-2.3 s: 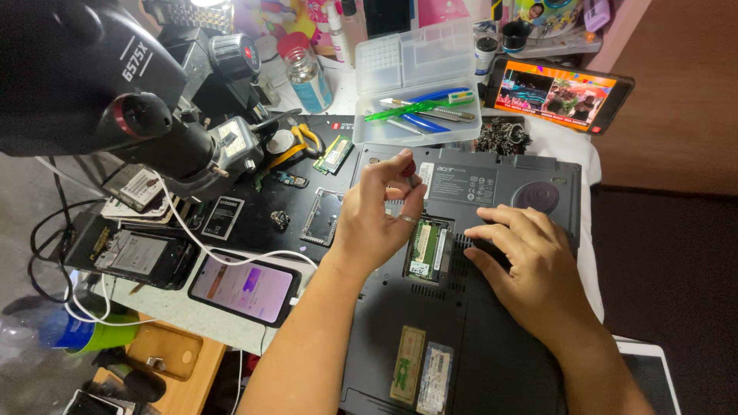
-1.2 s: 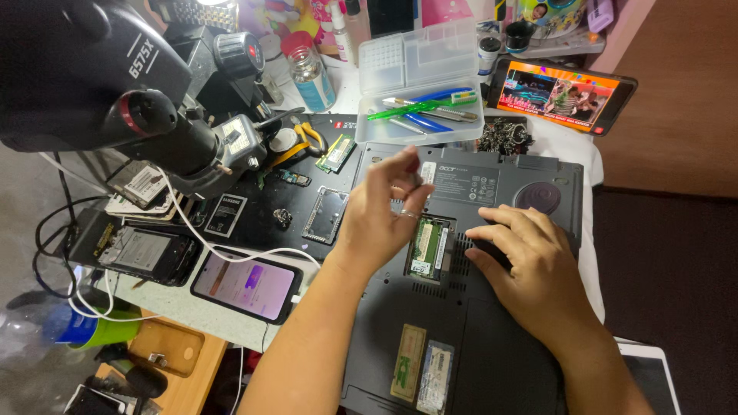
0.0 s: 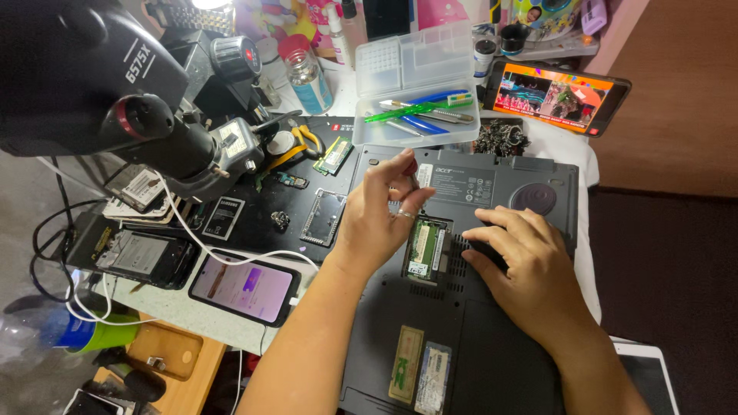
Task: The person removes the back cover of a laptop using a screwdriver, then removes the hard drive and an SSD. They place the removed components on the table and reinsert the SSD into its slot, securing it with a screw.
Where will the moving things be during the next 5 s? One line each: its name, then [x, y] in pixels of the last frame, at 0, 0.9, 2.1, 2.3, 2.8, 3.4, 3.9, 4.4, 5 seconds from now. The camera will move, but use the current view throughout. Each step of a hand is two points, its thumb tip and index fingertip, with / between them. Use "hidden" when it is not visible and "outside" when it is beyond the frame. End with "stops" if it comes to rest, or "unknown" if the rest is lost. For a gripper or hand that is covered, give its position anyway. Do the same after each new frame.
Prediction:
silver precision screwdriver with red cap: [414, 181] [418, 208] [412, 213] [403, 211] [411, 208] [413, 214] [413, 218] [405, 213] [400, 215]
left hand: [429, 191]/[406, 152] [429, 217]/[414, 183] [417, 229]/[401, 189] [412, 223]/[388, 185] [417, 224]/[406, 184] [423, 223]/[409, 188] [419, 225]/[418, 186] [415, 224]/[394, 188] [414, 230]/[379, 186]
right hand: [465, 256]/[471, 236] [429, 335]/[430, 286] [442, 322]/[427, 294] [427, 338]/[428, 294] [428, 343]/[429, 290] [427, 344]/[428, 289] [427, 342]/[430, 289] [426, 341]/[428, 290] [490, 275]/[493, 240]

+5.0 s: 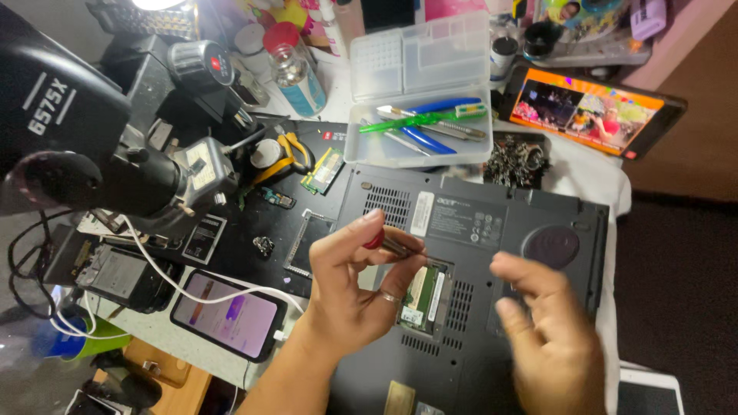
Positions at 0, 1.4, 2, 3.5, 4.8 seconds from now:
silver precision screwdriver with red cap: [399, 248] hidden [524, 286] hidden hidden
left hand: [415, 261]/[374, 219] [482, 313]/[530, 286] [500, 301]/[542, 271] [509, 305]/[532, 275] [513, 297]/[537, 269]
right hand: [499, 306]/[506, 267] [527, 294]/[538, 256] [528, 297]/[546, 251] [522, 298]/[544, 253] [530, 290]/[546, 254]

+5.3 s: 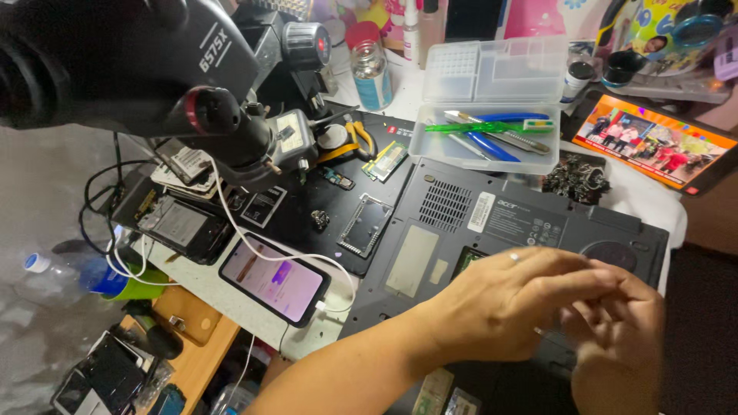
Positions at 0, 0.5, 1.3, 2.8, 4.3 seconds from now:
left hand: [567, 315]/[605, 280] [560, 303]/[597, 262] [545, 287]/[568, 252] [541, 291]/[561, 253] [542, 291]/[558, 257]
right hand: [569, 306]/[606, 275] [571, 304]/[595, 276] [549, 311]/[559, 281] [548, 309]/[556, 276] [546, 313]/[554, 278]

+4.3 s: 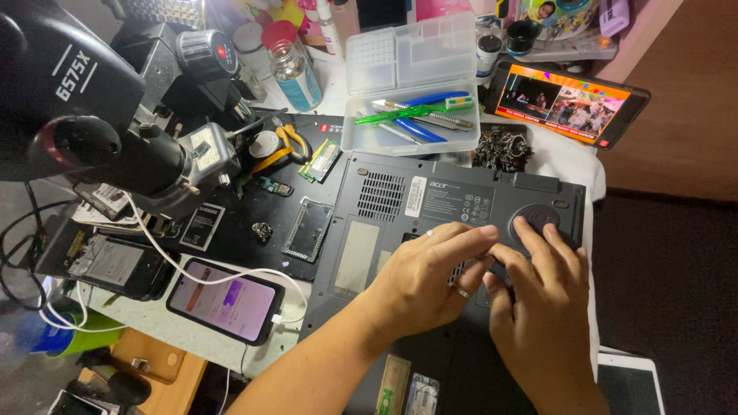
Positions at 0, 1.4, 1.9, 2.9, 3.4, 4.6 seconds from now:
silver precision screwdriver with red cap: [485, 254] [477, 245] [473, 243] [427, 243] [430, 254] [427, 252]
left hand: [482, 263]/[487, 228] [482, 255]/[476, 214] [480, 253]/[466, 212] [432, 237]/[403, 192] [433, 249]/[404, 202] [431, 248]/[402, 200]
right hand: [495, 282]/[497, 248] [495, 279]/[495, 245] [490, 279]/[494, 244] [489, 182]/[502, 137] [510, 160]/[508, 152] [504, 153]/[499, 147]

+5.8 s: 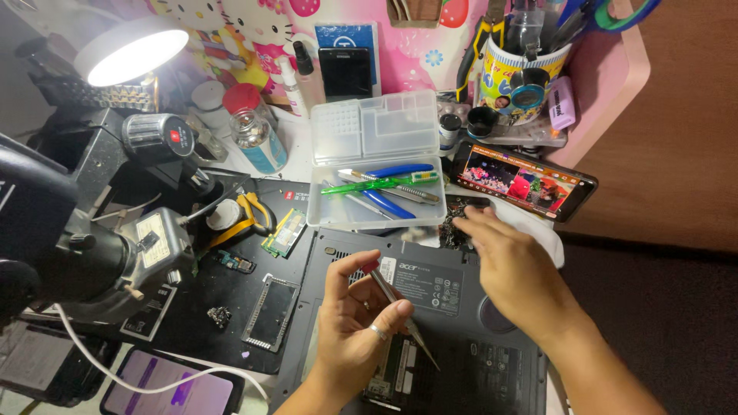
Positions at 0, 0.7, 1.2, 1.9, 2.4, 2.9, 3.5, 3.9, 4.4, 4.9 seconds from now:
left hand: [405, 304]/[377, 256] [410, 310]/[382, 259] [409, 310]/[381, 259] [411, 310]/[383, 259] [411, 311]/[385, 261] [411, 311]/[387, 260] stops
right hand: [479, 239]/[463, 218] [534, 230]/[516, 193] [511, 217]/[503, 193] [466, 216]/[468, 210] [447, 237]/[438, 213] [463, 226]/[461, 212] [456, 235]/[453, 218] [479, 217]/[470, 209] [468, 231]/[466, 220] [467, 232]/[471, 225]

